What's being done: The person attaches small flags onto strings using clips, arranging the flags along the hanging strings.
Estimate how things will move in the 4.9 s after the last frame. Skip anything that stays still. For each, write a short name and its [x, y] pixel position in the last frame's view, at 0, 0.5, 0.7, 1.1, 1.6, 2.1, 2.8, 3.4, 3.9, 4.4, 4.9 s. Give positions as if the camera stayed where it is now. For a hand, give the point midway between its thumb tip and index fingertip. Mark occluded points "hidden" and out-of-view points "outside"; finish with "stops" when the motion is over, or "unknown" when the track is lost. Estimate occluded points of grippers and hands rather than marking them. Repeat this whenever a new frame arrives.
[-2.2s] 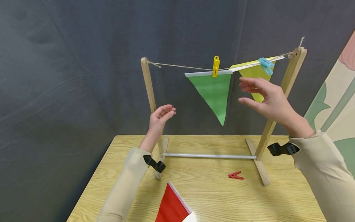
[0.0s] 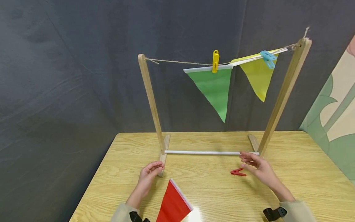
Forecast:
left hand: [166, 166] [168, 172] [170, 173] [173, 176] [176, 179] [176, 181] [177, 183] [174, 185] stops
right hand: [245, 159] [246, 165] [246, 166] [246, 167] [244, 169] [244, 171] stops

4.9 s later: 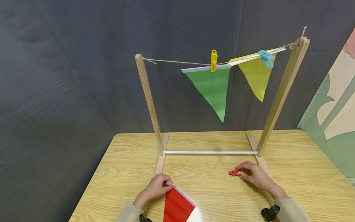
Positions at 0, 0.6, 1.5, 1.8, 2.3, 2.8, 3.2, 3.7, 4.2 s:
red triangular flag: [177, 207] [181, 203] [182, 192] [182, 191] [184, 186] [185, 175] [184, 167] [180, 156] [178, 145]
red clothespin: [235, 173] [236, 169] [237, 160] [237, 157] [235, 148] [232, 141] [231, 138] [225, 132] [219, 122]
left hand: [175, 187] [175, 183] [174, 176] [173, 175] [174, 169] [174, 160] [173, 153] [167, 143] [163, 132]
right hand: [242, 173] [243, 171] [245, 162] [244, 159] [244, 151] [242, 144] [240, 141] [234, 134] [228, 124]

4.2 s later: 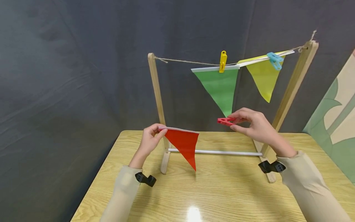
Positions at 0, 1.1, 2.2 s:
red triangular flag: [185, 142] [182, 112] [182, 90]
red clothespin: [226, 121] [215, 99] [210, 76]
left hand: [170, 130] [165, 100] [163, 77]
right hand: [235, 124] [225, 101] [221, 76]

